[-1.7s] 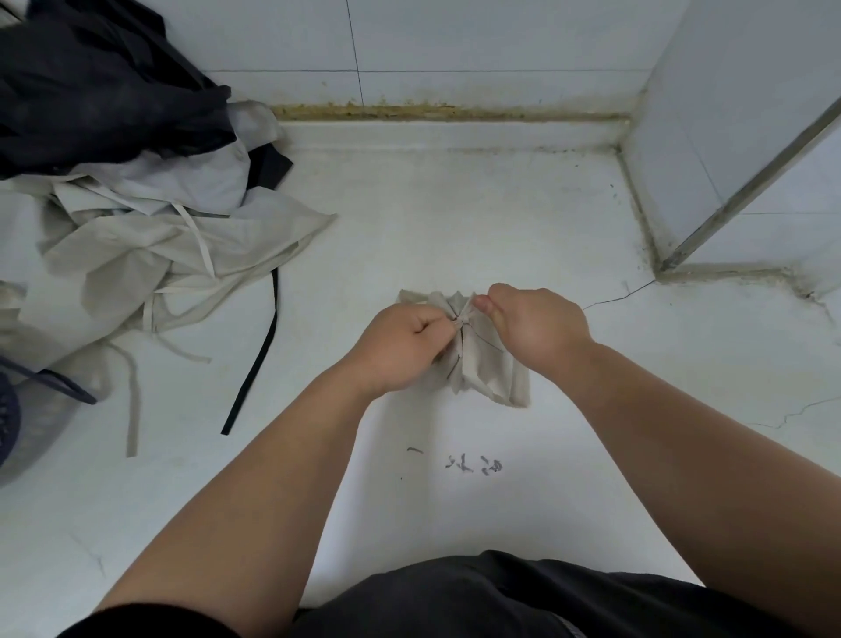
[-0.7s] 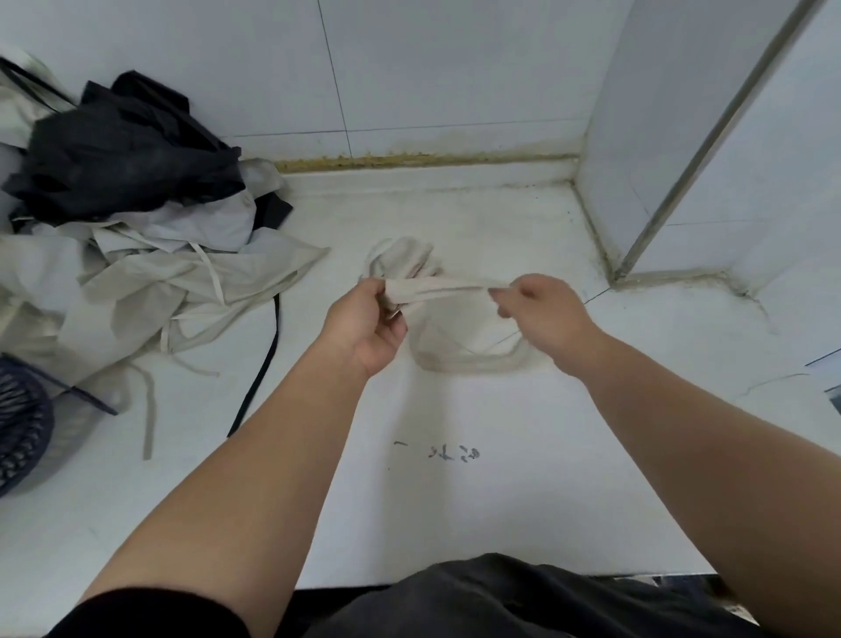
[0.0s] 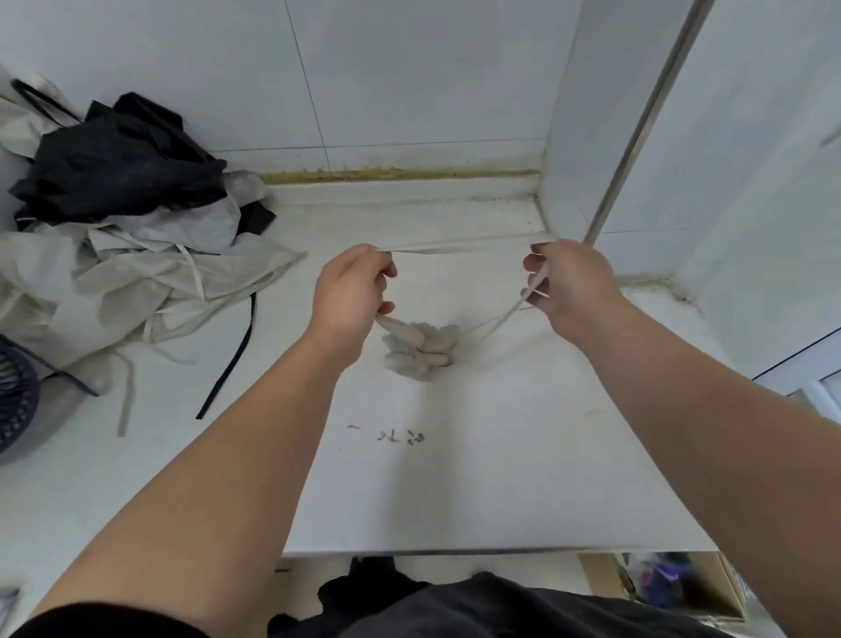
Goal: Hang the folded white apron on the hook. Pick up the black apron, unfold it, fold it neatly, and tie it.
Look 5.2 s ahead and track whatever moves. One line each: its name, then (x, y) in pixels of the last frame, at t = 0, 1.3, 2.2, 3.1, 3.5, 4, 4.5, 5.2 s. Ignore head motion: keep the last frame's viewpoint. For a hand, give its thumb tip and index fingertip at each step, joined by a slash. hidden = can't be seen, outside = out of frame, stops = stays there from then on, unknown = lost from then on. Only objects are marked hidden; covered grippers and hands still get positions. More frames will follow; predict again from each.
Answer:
folded white apron bundle: (419, 349) outside outside outside stops
black apron: (118, 164) (118, 164) (118, 164) (118, 164) (118, 164) (118, 164) (152, 174) (163, 182)
left hand: (383, 265)/(387, 277) outside outside outside outside (178, 168)/(199, 188) (86, 204)/(56, 174) (187, 158)/(191, 170)

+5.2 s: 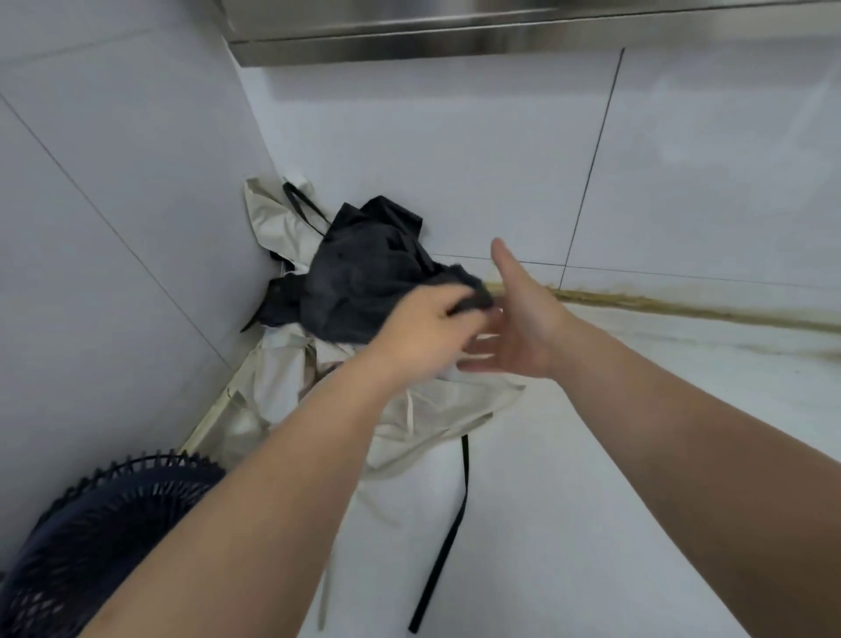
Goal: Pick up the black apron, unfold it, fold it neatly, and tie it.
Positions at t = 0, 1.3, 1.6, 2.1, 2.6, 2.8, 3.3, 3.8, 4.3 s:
black apron: (371, 274) (558, 474) (590, 505) (731, 586) outside outside outside outside (677, 625)
left hand: (486, 313)/(489, 330) outside outside outside outside outside outside outside outside
right hand: (476, 249)/(442, 306) outside outside unknown

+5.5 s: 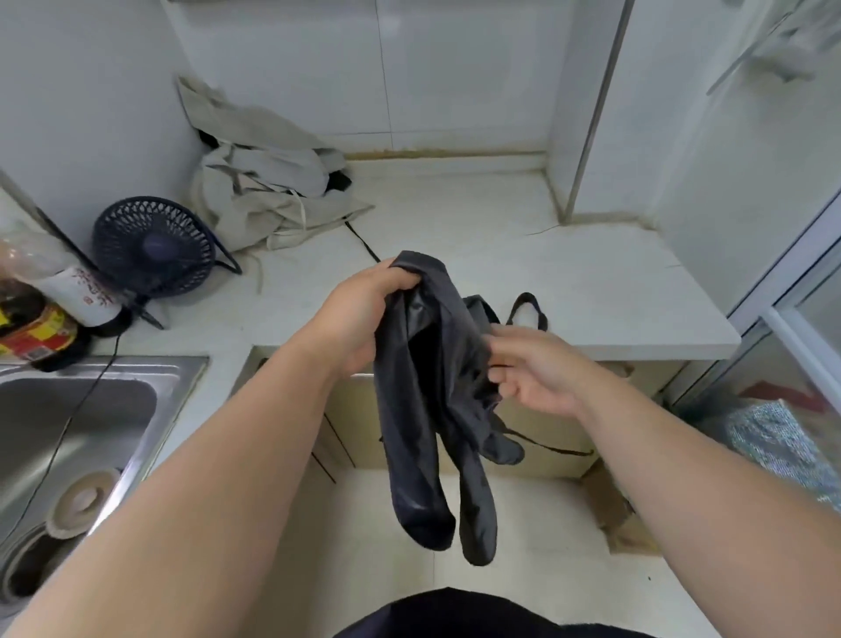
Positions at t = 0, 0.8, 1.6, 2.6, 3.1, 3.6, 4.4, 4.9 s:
black apron: (440, 381) (431, 424) (430, 411) (499, 410) (545, 379) (528, 286) (450, 183) (463, 226)
left hand: (418, 280)/(437, 277) (411, 341)/(443, 284) (351, 304)/(341, 277) (385, 325)/(375, 342) (416, 260)/(436, 249) (410, 148)/(393, 113) (385, 80)/(394, 65) (413, 168)/(390, 151)
right hand: (471, 337)/(471, 339) (443, 334)/(436, 305) (533, 273)/(524, 272) (600, 291)/(560, 280) (598, 227)/(583, 186) (556, 158)/(566, 96) (472, 97)/(473, 79) (471, 150)/(481, 126)

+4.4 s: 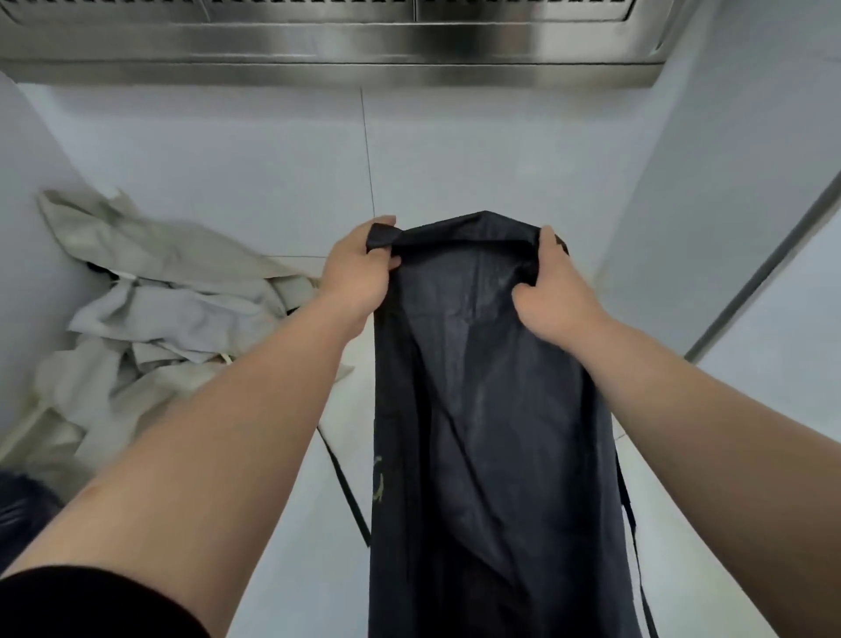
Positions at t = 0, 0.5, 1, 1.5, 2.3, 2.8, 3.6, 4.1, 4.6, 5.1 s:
black apron: (486, 428) (492, 444) (492, 498) (490, 509) (468, 522) (476, 578) outside (438, 628) (456, 591) (474, 563)
left hand: (377, 245)/(394, 218) (415, 337)/(381, 301) (432, 475)/(407, 455) (388, 483)/(386, 467) (348, 512)/(335, 477) outside/(337, 629) outside outside outside/(366, 636) (417, 621)/(407, 552)
right hand: (525, 286)/(524, 247) (502, 312)/(515, 273) (438, 493)/(440, 426) (452, 469)/(452, 424) (433, 479)/(437, 456) (438, 607)/(446, 565) outside outside outside (553, 551)/(561, 515)

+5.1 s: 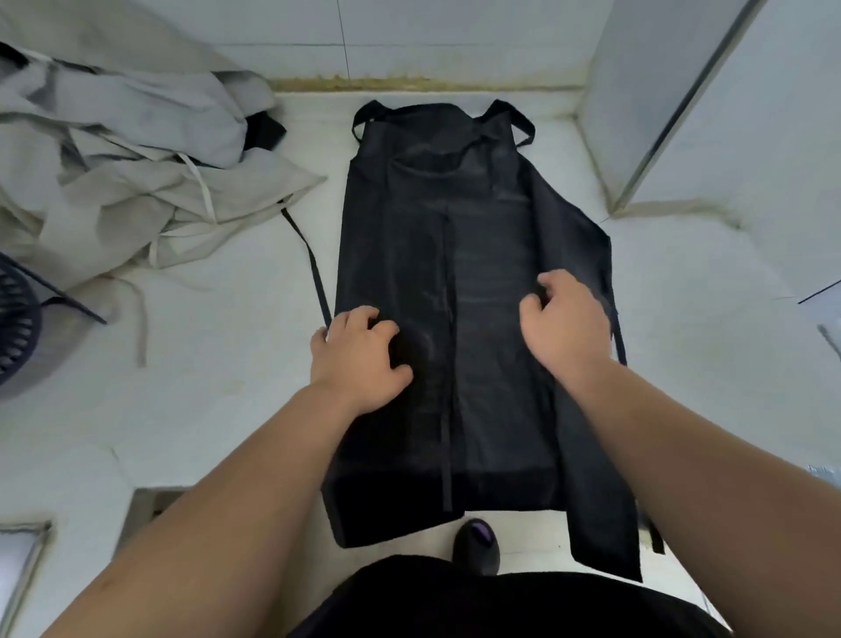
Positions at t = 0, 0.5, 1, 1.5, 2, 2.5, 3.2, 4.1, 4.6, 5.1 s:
black apron: (460, 316) (474, 313) (463, 317) (455, 311) (445, 326) (457, 324) (475, 322) (466, 329) (459, 326) (461, 333)
left hand: (410, 362)/(397, 319) (433, 369)/(433, 330) (457, 383)/(443, 338) (455, 413)/(446, 398) (429, 449)/(431, 400) (473, 454)/(469, 440) (475, 436)/(469, 446) (489, 463)/(489, 411) (430, 458)/(421, 438) (436, 451)/(437, 464)
right hand: (534, 292)/(542, 269) (568, 306)/(572, 304) (512, 329)/(530, 320) (481, 449)/(522, 444) (512, 431)/(508, 407) (613, 439)/(610, 406) (585, 440)/(594, 391) (587, 466)/(579, 414) (487, 455)/(489, 409) (473, 464)/(470, 472)

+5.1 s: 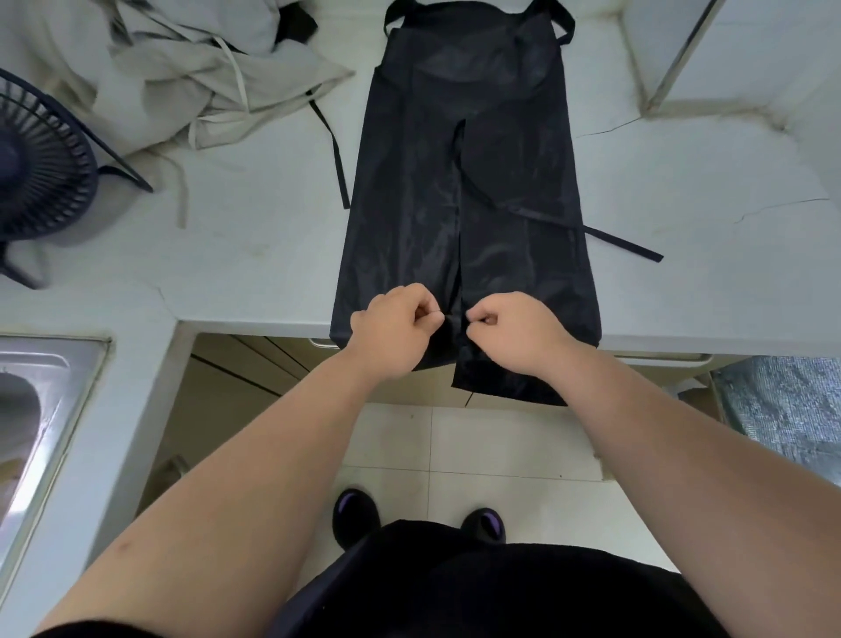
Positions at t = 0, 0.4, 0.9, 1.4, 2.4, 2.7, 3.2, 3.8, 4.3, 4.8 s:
black apron: (467, 195) (461, 201) (462, 206) (469, 209) (468, 191) (466, 189) (471, 186) (477, 171) (474, 175) (473, 164)
left hand: (436, 308)/(436, 318) (418, 300)/(415, 291) (359, 318)/(362, 336) (365, 325)/(351, 337) (412, 211)/(414, 195) (430, 153)/(431, 124) (438, 147)/(428, 126) (469, 125)/(469, 128) (456, 134)/(462, 133) (434, 118)/(447, 122)
right hand: (469, 322)/(466, 332) (448, 320)/(467, 345) (469, 327)/(488, 331) (474, 326)/(496, 333) (514, 189)/(514, 174) (479, 144)/(487, 122) (459, 140)/(487, 111) (484, 112)/(475, 128) (480, 129)/(485, 133) (477, 44)/(477, 44)

